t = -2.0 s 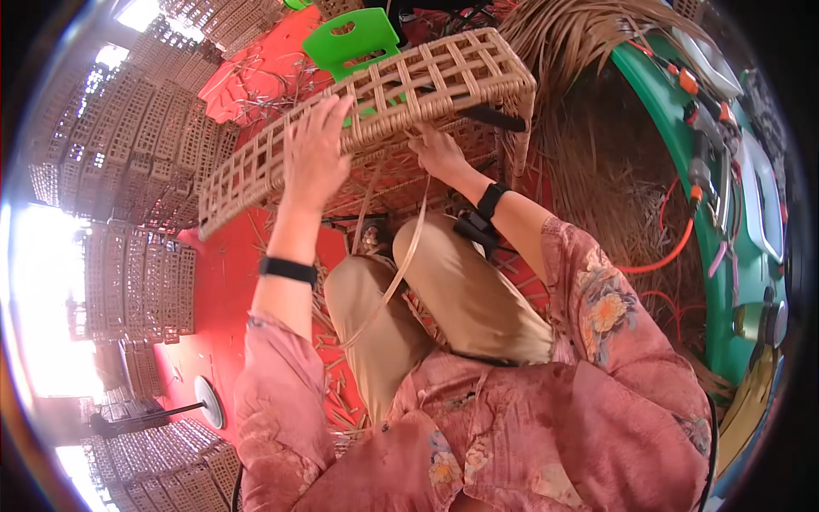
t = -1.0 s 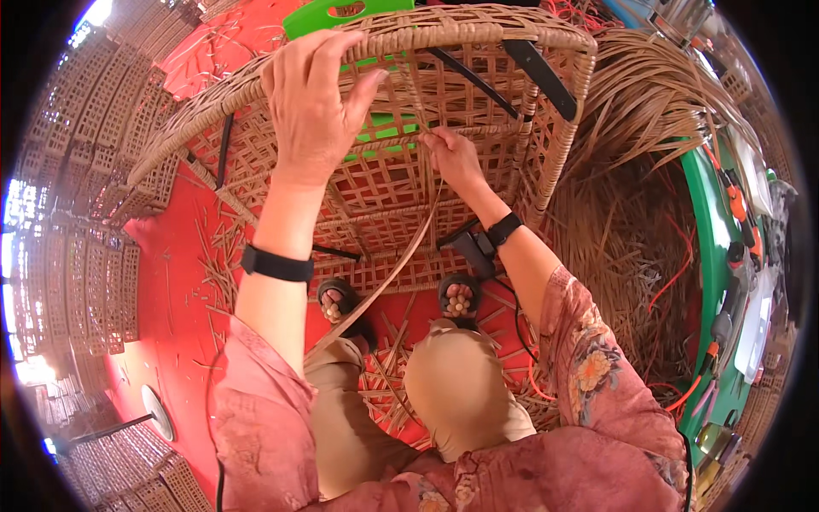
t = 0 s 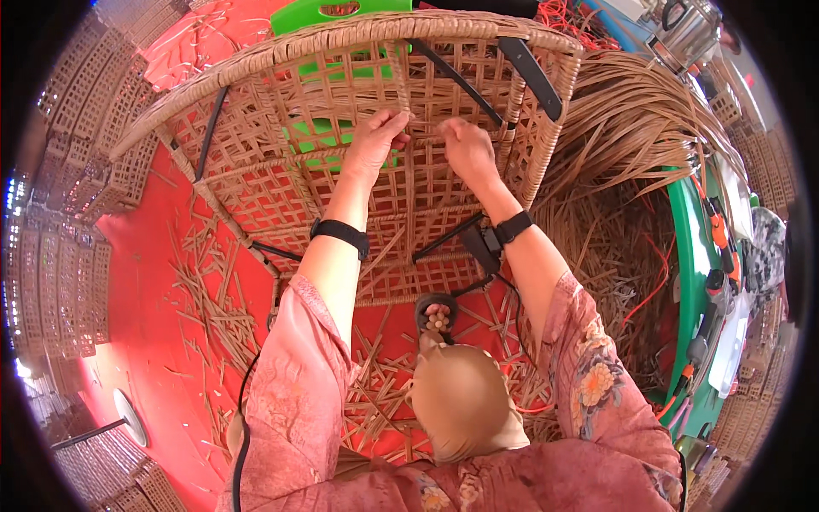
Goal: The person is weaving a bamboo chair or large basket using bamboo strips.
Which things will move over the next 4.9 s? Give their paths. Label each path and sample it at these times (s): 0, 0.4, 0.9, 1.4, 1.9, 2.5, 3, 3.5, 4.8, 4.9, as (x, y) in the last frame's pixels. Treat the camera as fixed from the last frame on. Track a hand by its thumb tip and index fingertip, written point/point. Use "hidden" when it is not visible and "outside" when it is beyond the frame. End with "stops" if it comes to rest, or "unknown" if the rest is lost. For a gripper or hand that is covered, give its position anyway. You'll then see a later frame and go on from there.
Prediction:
woven wicker chair frame: (377, 154) (377, 154) (377, 154) (355, 164) (356, 161) (369, 167) (385, 172) (385, 172) (374, 191) (374, 191)
long tan bamboo strip: (429, 128) (407, 225) (450, 228) (426, 256) (407, 294) (427, 181) (426, 179) (447, 166) (411, 194) (409, 192)
left hand: (406, 113)/(410, 115) (414, 140)/(416, 132) (401, 143)/(388, 136) (432, 311)/(422, 316) (366, 456)/(355, 448) (333, 227)/(341, 234) (417, 139)/(418, 131) (427, 159)/(427, 161) (415, 204)/(402, 200) (407, 201)/(393, 196)
right hand: (443, 126)/(443, 135) (419, 132)/(431, 142) (420, 139)/(434, 133) (394, 140)/(408, 129) (409, 134)/(413, 127) (429, 153)/(427, 151) (438, 194)/(434, 196) (472, 176)/(476, 177) (425, 191)/(424, 179) (424, 188)/(423, 176)

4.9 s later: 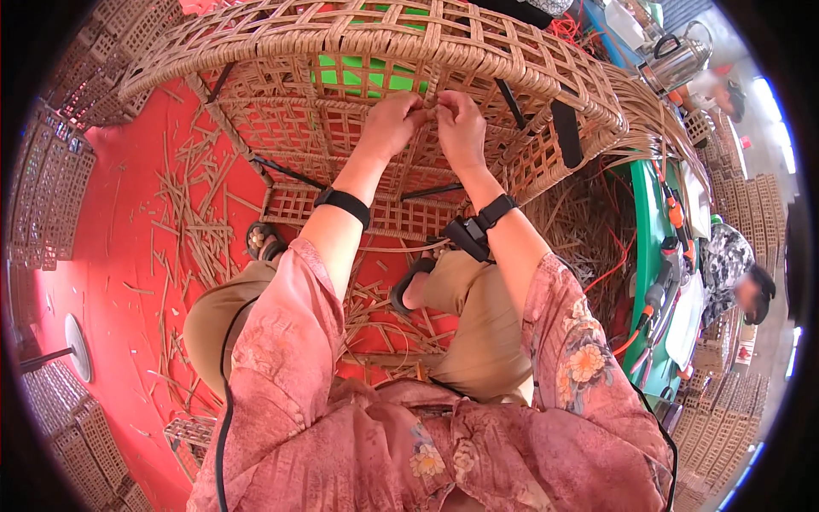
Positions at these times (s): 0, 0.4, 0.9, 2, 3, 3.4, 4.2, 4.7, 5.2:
woven wicker chair frame: (390, 113) (395, 112) (391, 111) (401, 121) (426, 120) (421, 125) (433, 127) stops
long tan bamboo strip: (430, 105) (428, 104) (417, 100) (408, 206) (464, 178) (462, 163) stops
left hand: (429, 109)/(416, 106) (428, 110)/(417, 107) (414, 117)/(408, 106) (379, 373)/(380, 369) (408, 177)/(406, 167) (420, 135)/(421, 132) (424, 130)/(421, 139) (427, 128)/(427, 134) (431, 132)/(425, 133)
right hand: (443, 104)/(443, 97) (441, 105)/(438, 94) (425, 118)/(419, 90) (405, 112)/(413, 110) (432, 119)/(429, 113) (435, 118)/(430, 110) (439, 123)/(433, 113) (441, 123)/(436, 112) (441, 124)/(439, 113)

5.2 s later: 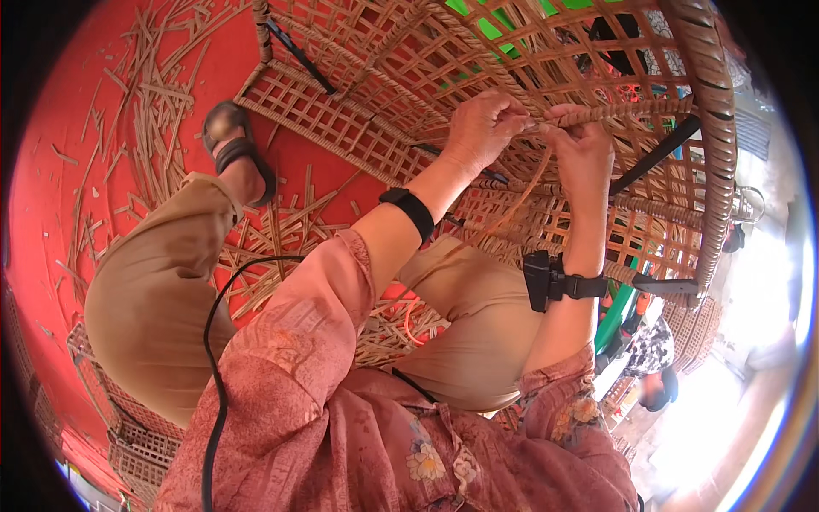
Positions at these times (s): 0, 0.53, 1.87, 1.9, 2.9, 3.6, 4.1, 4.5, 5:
woven wicker chair frame: (518, 115) (513, 115) (503, 106) (504, 105) (507, 114) (517, 114) (523, 118) (524, 123) (522, 125)
long tan bamboo strip: (535, 182) (530, 180) (521, 194) (521, 194) (519, 179) (508, 169) (484, 166) (471, 150) (477, 148)
left hand: (525, 123)/(515, 116) (525, 132)/(514, 119) (418, 130)/(419, 130) (419, 130)/(420, 130) (466, 121)/(462, 120) (515, 138)/(518, 126) (521, 136)/(520, 145) (521, 128)/(516, 148) (528, 126)/(526, 146)
right hand: (548, 128)/(553, 116) (549, 123)/(553, 111) (545, 127)/(549, 121) (546, 128)/(550, 122) (548, 123)/(553, 117) (532, 138)/(543, 119) (549, 147)/(544, 125) (544, 147)/(537, 142) (544, 140)/(542, 140)

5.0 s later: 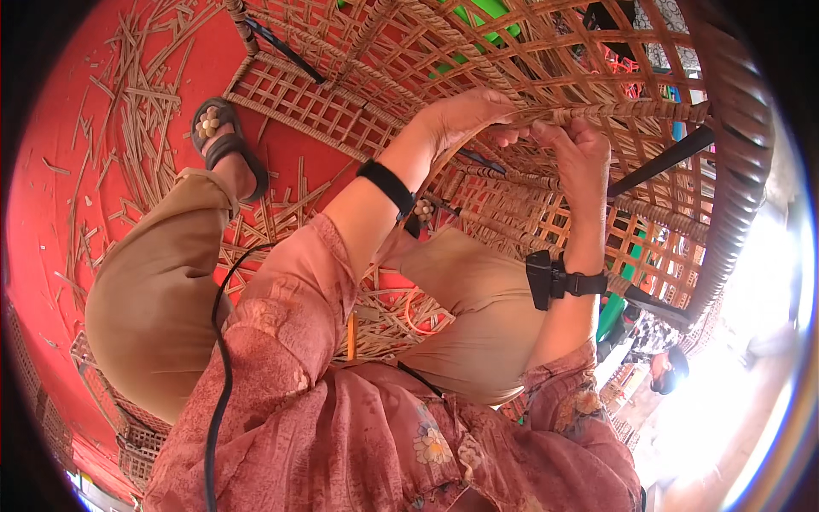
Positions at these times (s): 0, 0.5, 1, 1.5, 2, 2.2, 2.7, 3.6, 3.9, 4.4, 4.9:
long tan bamboo strip: (471, 134) (474, 145) (488, 156) (484, 143) (502, 147) (505, 145) (509, 134) (530, 116) (497, 134) (492, 131) (502, 135)
left hand: (524, 109)/(523, 130) (513, 107)/(516, 114) (507, 125)/(506, 120) (490, 108)/(491, 104) (504, 125)/(506, 116) (504, 123)/(508, 112) (506, 122)/(507, 113) (507, 126)/(511, 117) (490, 118)/(491, 107) (493, 120)/(492, 115) (514, 119)/(509, 109)
right hand: (542, 125)/(539, 124) (543, 129)/(540, 127) (541, 126)/(538, 126) (538, 121)/(540, 126) (545, 115)/(539, 104) (544, 116)/(539, 103) (545, 113)/(547, 109) (547, 123)/(544, 106) (541, 118)/(535, 107) (541, 114)/(537, 119) (542, 116)/(536, 116)

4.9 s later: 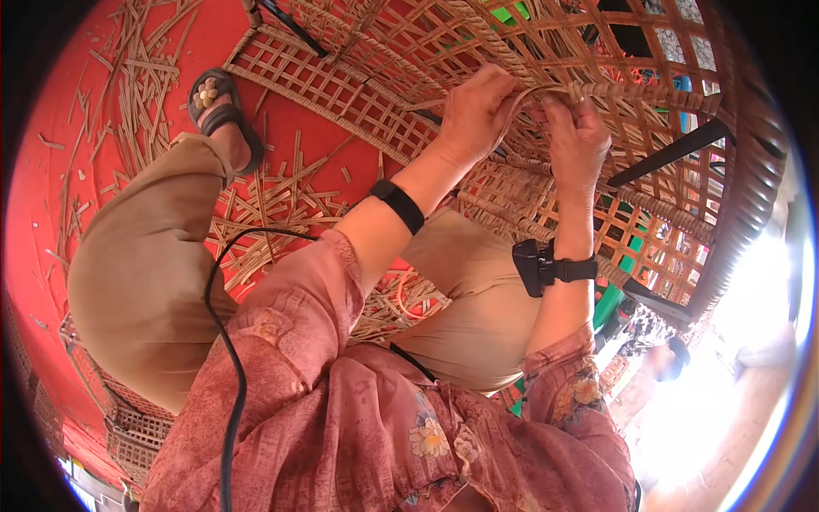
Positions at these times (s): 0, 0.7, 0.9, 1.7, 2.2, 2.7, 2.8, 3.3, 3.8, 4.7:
woven wicker chair frame: (525, 92) (521, 90) (521, 90) (529, 96) (528, 91) (523, 90) (522, 89) (522, 92) (518, 91) (505, 87)
long tan bamboo strip: (509, 115) (490, 118) (499, 130) (504, 131) (507, 126) (506, 132) (503, 132) (469, 115) (486, 124) (500, 133)
left hand: (522, 100)/(518, 90) (524, 97)/(521, 98) (525, 103)/(517, 88) (512, 96)/(510, 90) (510, 92)/(510, 84) (525, 103)/(517, 101) (526, 100)/(518, 102) (539, 85)/(538, 102) (536, 90)/(515, 95) (524, 106)/(517, 99)
right hand: (551, 99)/(545, 98) (556, 101)/(552, 96) (553, 99)/(555, 103) (550, 101)/(557, 117) (561, 97)/(558, 93) (564, 96)/(554, 78) (563, 97)/(555, 75) (566, 95)/(563, 70) (560, 95)/(556, 88) (561, 97)/(559, 92)

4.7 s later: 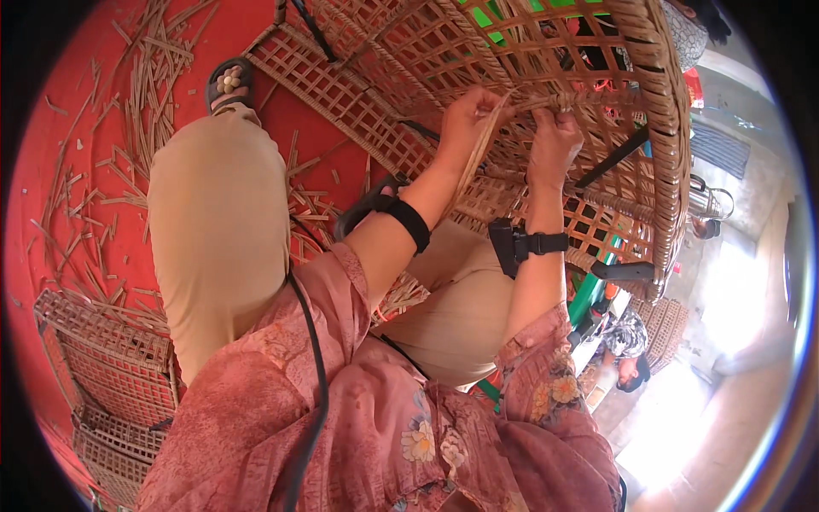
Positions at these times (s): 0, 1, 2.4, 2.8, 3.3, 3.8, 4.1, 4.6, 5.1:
woven wicker chair frame: (493, 96) (506, 100) (504, 100) (505, 103) (506, 106) (506, 110) stops
long tan bamboo strip: (486, 134) (480, 127) (465, 120) (467, 120) (457, 108) (492, 124) (498, 124) (500, 128) (510, 124)
left hand: (508, 112)/(502, 107) (505, 106)/(502, 95) (507, 93)/(497, 95) (517, 101)/(492, 106) (514, 100)/(503, 107) (518, 100)/(518, 101) (524, 104)/(525, 102) (526, 110)/(525, 104) (521, 103)/(522, 96)

